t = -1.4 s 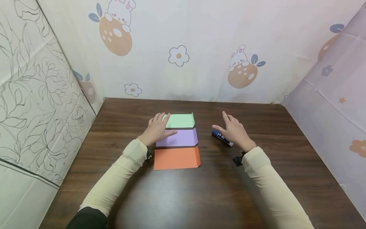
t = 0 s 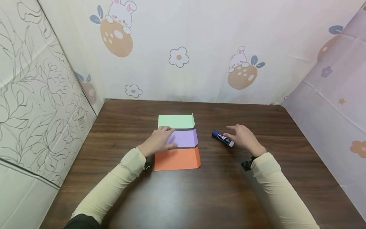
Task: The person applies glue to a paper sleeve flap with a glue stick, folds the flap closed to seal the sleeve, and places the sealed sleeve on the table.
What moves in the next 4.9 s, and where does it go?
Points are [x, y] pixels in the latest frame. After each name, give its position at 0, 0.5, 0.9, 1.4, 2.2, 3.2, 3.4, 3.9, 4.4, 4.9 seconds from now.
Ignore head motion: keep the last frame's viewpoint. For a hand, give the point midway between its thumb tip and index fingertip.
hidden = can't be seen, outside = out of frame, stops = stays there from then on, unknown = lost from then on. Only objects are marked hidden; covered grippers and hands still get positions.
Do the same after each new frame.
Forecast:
blue and white glue stick: [225, 139] [225, 139] [225, 139] [224, 138] [223, 138] [222, 135] [221, 134] [220, 131] [218, 130] [215, 128]
blue glue stick cap: [215, 134] [215, 134] [215, 134] [215, 133] [215, 134] [214, 130] [213, 129] [211, 125] [209, 123] [206, 122]
left hand: [182, 138] [183, 146] [185, 153] [186, 159] [186, 161] stops
right hand: [232, 131] [232, 134] [232, 138] [230, 139] [229, 140] [227, 138] [226, 137] [225, 134] [222, 133] [219, 131]

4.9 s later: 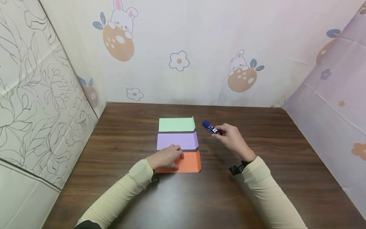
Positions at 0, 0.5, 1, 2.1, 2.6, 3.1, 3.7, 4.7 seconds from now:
blue and white glue stick: [215, 130] [211, 130] [207, 130] [202, 134] stops
blue glue stick cap: [206, 124] [202, 124] [198, 124] [192, 129] stops
left hand: [186, 165] [186, 164] [188, 159] [199, 129] stops
right hand: [219, 133] [214, 134] [211, 134] [205, 139] stops

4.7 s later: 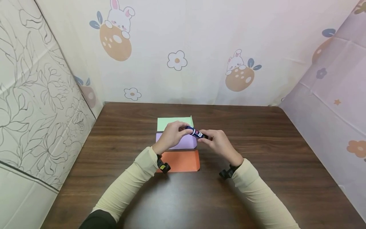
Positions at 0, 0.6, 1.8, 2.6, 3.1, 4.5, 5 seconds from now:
blue and white glue stick: [200, 135] [202, 134] [201, 133] [203, 133] [204, 132] [209, 127] [210, 127]
blue glue stick cap: [189, 129] [186, 130] [185, 129] [186, 131] [187, 130] [206, 139] [209, 141]
left hand: [197, 131] [193, 129] [192, 130] [194, 132] [194, 131] [213, 141] [216, 140]
right hand: [203, 139] [205, 138] [206, 138] [207, 136] [209, 135] [215, 130] [216, 130]

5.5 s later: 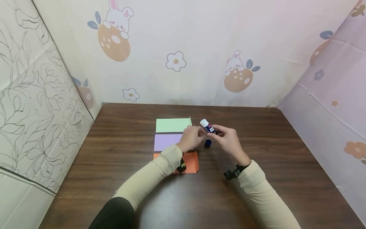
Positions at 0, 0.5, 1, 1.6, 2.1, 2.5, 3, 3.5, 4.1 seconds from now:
blue and white glue stick: [209, 128] [208, 128] [207, 129] [204, 134] [200, 137] stops
left hand: [211, 136] [205, 130] [201, 128] [201, 131] [202, 137] stops
right hand: [215, 131] [214, 131] [213, 132] [209, 137] [206, 142] [205, 143] [208, 143] [209, 144] [209, 146]

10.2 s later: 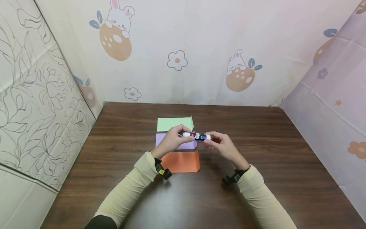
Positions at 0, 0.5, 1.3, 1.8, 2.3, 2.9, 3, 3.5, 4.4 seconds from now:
blue and white glue stick: [197, 136] [197, 136] [196, 138] [196, 139] [195, 141] [195, 143] [195, 144] [196, 145] [197, 148]
left hand: [198, 137] [198, 138] [199, 142] [199, 144] [199, 146] [199, 148] [198, 148] [195, 150] [189, 163]
right hand: [210, 140] [210, 138] [208, 135] [205, 134] [200, 136] [200, 137] [200, 138] [201, 139] [202, 142]

